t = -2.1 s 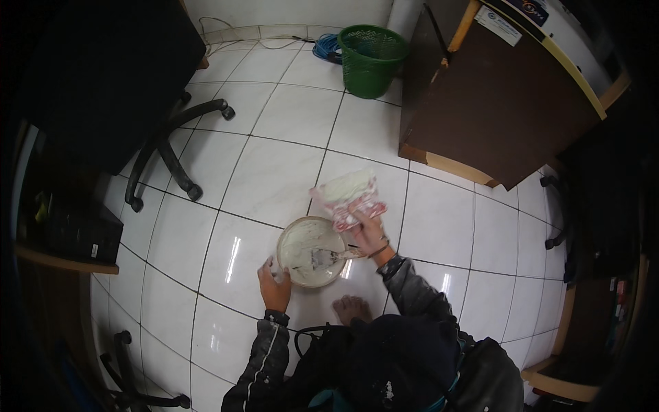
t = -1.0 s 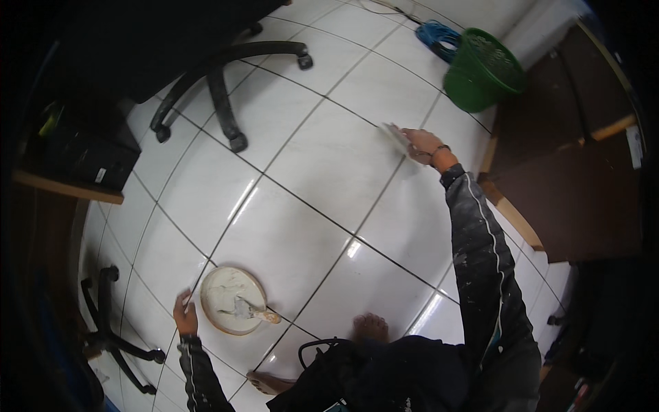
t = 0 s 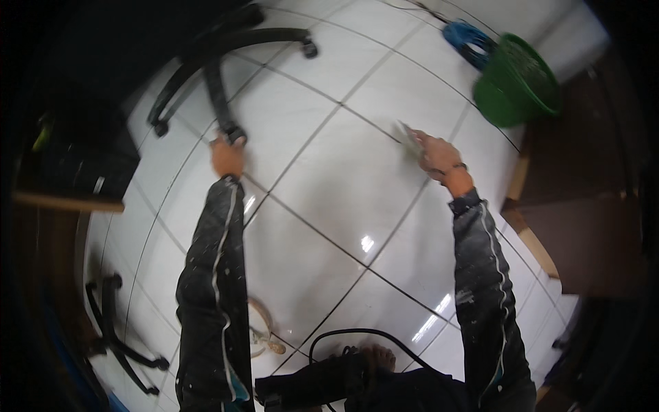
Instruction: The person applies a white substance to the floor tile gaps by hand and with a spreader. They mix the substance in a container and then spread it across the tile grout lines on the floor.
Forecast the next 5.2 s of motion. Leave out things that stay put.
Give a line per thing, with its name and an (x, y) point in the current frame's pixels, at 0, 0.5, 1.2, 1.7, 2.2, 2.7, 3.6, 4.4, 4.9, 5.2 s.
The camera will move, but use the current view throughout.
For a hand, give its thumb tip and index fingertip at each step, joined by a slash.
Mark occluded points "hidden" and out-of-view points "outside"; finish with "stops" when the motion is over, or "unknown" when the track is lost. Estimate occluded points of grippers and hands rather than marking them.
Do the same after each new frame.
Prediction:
flat plastic grout spreader: (411, 139) (416, 139) (399, 160) (469, 199) (446, 174) (361, 150) (442, 177) (417, 194) (417, 184) (358, 257)
blue office chair with black base: (88, 348) (88, 348) (88, 348) (92, 343) (89, 321) (76, 309) stops
left hand: (242, 139)/(218, 130) (243, 136)/(237, 115) (178, 361)/(171, 358) (162, 349)/(159, 350) (142, 326)/(137, 329) (156, 311)/(142, 301) (324, 311)/(323, 299) (350, 316)/(347, 306) (355, 370)/(357, 375) outside
right hand: (423, 156)/(416, 135) (427, 148)/(417, 128) (409, 169)/(396, 148) (476, 210)/(476, 187) (455, 189)/(448, 160) (360, 159)/(360, 146) (466, 182)/(443, 173) (420, 208)/(407, 194) (427, 210)/(422, 197) (374, 273)/(368, 256)

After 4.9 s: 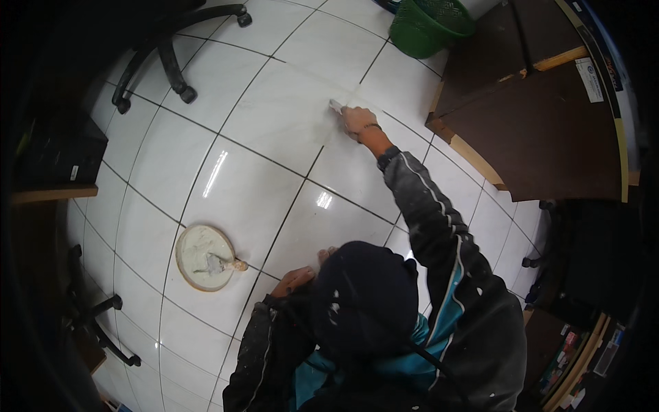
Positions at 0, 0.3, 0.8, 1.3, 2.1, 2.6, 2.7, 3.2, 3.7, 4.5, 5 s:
flat plastic grout spreader: (338, 108) (298, 177) (314, 182) (306, 177) (288, 232) (269, 219) (248, 241) (244, 253) (212, 320) (258, 232) (216, 348)
round tub of white grout with putty knife: (205, 257) (205, 257) (205, 257) (205, 257) (205, 257) (208, 258) (205, 273) (212, 363) (237, 405) (244, 389) (244, 387)
left hand: (313, 276)/(318, 284) (254, 358)/(257, 360) outside (267, 409)/(266, 408) (172, 305)/(169, 299) (207, 281)/(200, 274) (207, 296)/(200, 290) (228, 381)/(224, 378) (281, 359)/(275, 353) (262, 411)/(263, 408) (252, 403)/(248, 399)
right hand: (350, 128)/(345, 119) (314, 188)/(307, 175) (318, 186)/(317, 169) (322, 188)/(302, 179) (302, 233)/(284, 233) (283, 234)/(275, 221) (261, 256)/(254, 243) (256, 265)/(236, 255) (214, 331)/(213, 322) (284, 243)/(257, 230) (229, 349)/(210, 341)

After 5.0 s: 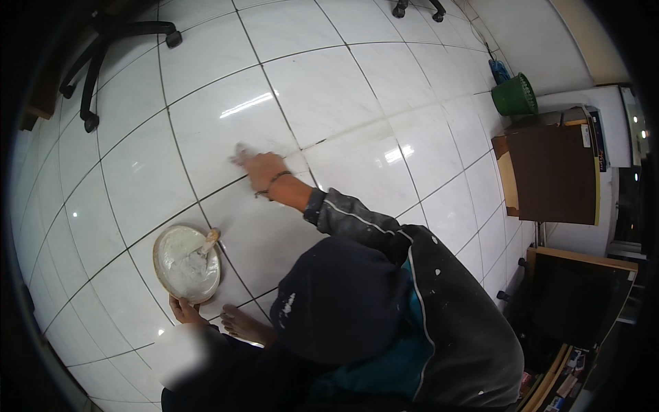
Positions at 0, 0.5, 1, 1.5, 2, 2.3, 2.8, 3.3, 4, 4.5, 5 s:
flat plastic grout spreader: (245, 158) (314, 162) (295, 140) (228, 184) (261, 160) (140, 235) (224, 196) (114, 250) (134, 236) (169, 216) (163, 237)
round tub of white grout with putty knife: (187, 265) (169, 299) (166, 304) (166, 304) (166, 304) (166, 304) (166, 304) (166, 304) (164, 305) (175, 336) (171, 340)
left hand: (178, 297)/(172, 291) (163, 335)/(159, 327) (173, 339)/(169, 336) (180, 338)/(175, 336) (179, 353)/(174, 353) (179, 358)/(176, 359) (179, 360)/(176, 361) (181, 358)/(177, 359) (174, 330)/(167, 326) (196, 372)/(192, 369) (250, 312)/(242, 311)
right hand: (259, 171)/(250, 143) (324, 175)/(305, 163) (304, 151)/(288, 127) (229, 205)/(210, 191) (270, 176)/(261, 144) (143, 242)/(138, 224) (240, 213)/(221, 192) (127, 266)/(116, 255) (143, 227)/(133, 234) (173, 205)/(166, 222) (162, 252)/(159, 235)

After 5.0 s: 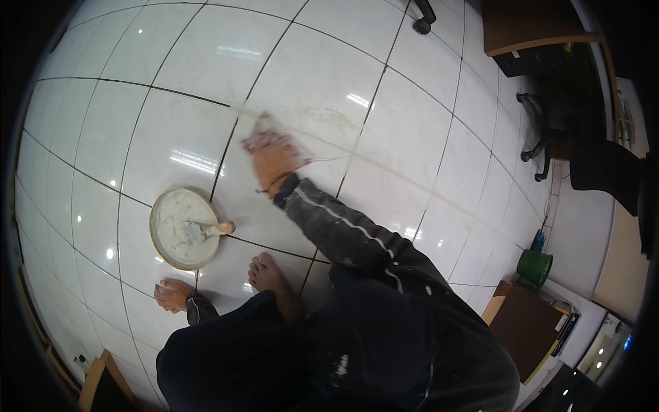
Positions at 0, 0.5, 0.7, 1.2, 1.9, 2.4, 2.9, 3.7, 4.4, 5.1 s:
flat plastic grout spreader: (272, 139) (202, 87) (185, 107) (360, 153) (367, 137) (361, 89) (324, 168) (149, 94) (204, 75) (181, 102)
left hand: (267, 262)/(259, 256) (232, 263)/(224, 261) (167, 282)/(160, 286) (258, 263)/(247, 258) (263, 263)/(257, 259) (263, 262)/(255, 258) (190, 267)/(181, 268) (153, 272)/(149, 280) stops
right hand: (258, 150)/(269, 134) (216, 81)/(207, 84) (204, 90)/(190, 100) (373, 150)/(358, 155) (387, 159)/(368, 148) (378, 103)/(365, 84) (332, 172)/(320, 163) (158, 89)/(149, 96) (222, 85)/(209, 75) (188, 92)/(187, 93)

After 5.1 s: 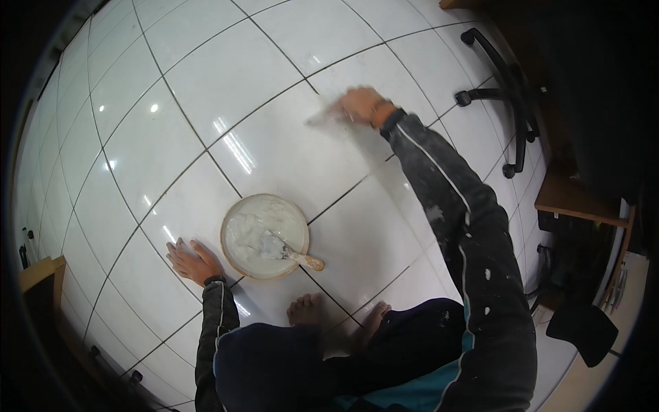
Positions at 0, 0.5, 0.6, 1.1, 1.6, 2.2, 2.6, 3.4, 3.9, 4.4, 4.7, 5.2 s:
flat plastic grout spreader: (327, 117) (347, 118) (316, 98) (294, 61) (388, 160) (318, 74) (288, 51) (352, 68) (285, 102) (321, 68) (306, 54) (394, 183)
right hand: (341, 116)/(337, 114) (363, 128)/(344, 121) (333, 106)/(312, 102) (322, 51)/(299, 55) (400, 162)/(392, 164) (336, 78)/(317, 80) (311, 53)/(296, 50) (358, 78)/(354, 67) (295, 116)/(277, 104) (338, 83)/(323, 67) (320, 50)/(305, 43) (407, 189)/(386, 182)

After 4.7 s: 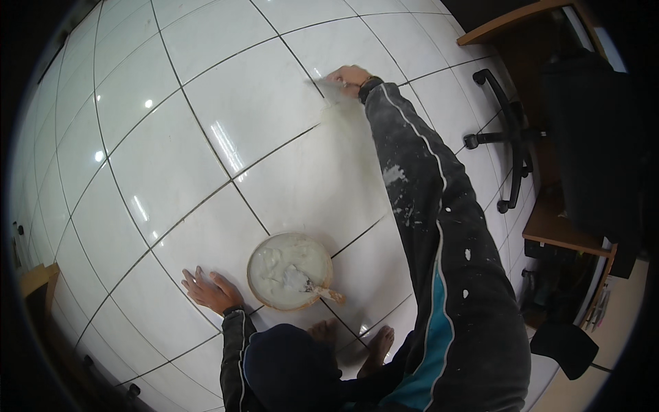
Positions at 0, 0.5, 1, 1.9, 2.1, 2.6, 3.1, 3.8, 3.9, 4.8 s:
flat plastic grout spreader: (331, 87) (403, 221) (413, 196) (445, 322) (457, 317) (468, 236) (438, 322) (464, 359) (462, 359) (443, 344)
round tub of white grout with putty knife: (289, 271) (289, 271) (289, 271) (360, 269) (374, 287) (365, 310) (350, 301) (367, 289) (372, 289) (454, 281)
left hand: (212, 274)/(196, 269) (211, 273)/(195, 267) (202, 259)/(187, 249) (328, 266)/(328, 246) (352, 279)/(353, 262) (351, 308)/(353, 289) (331, 322)/(320, 304) (355, 314)/(357, 297) (360, 314)/(363, 297) (455, 280)/(455, 274)
right hand: (346, 85)/(331, 74) (414, 227)/(396, 220) (421, 209)/(420, 191) (449, 332)/(447, 321) (455, 327)/(462, 315) (462, 248)/(462, 240) (443, 323)/(437, 323) (463, 364)/(464, 359) (461, 364)/(460, 360) (440, 349)/(438, 345)

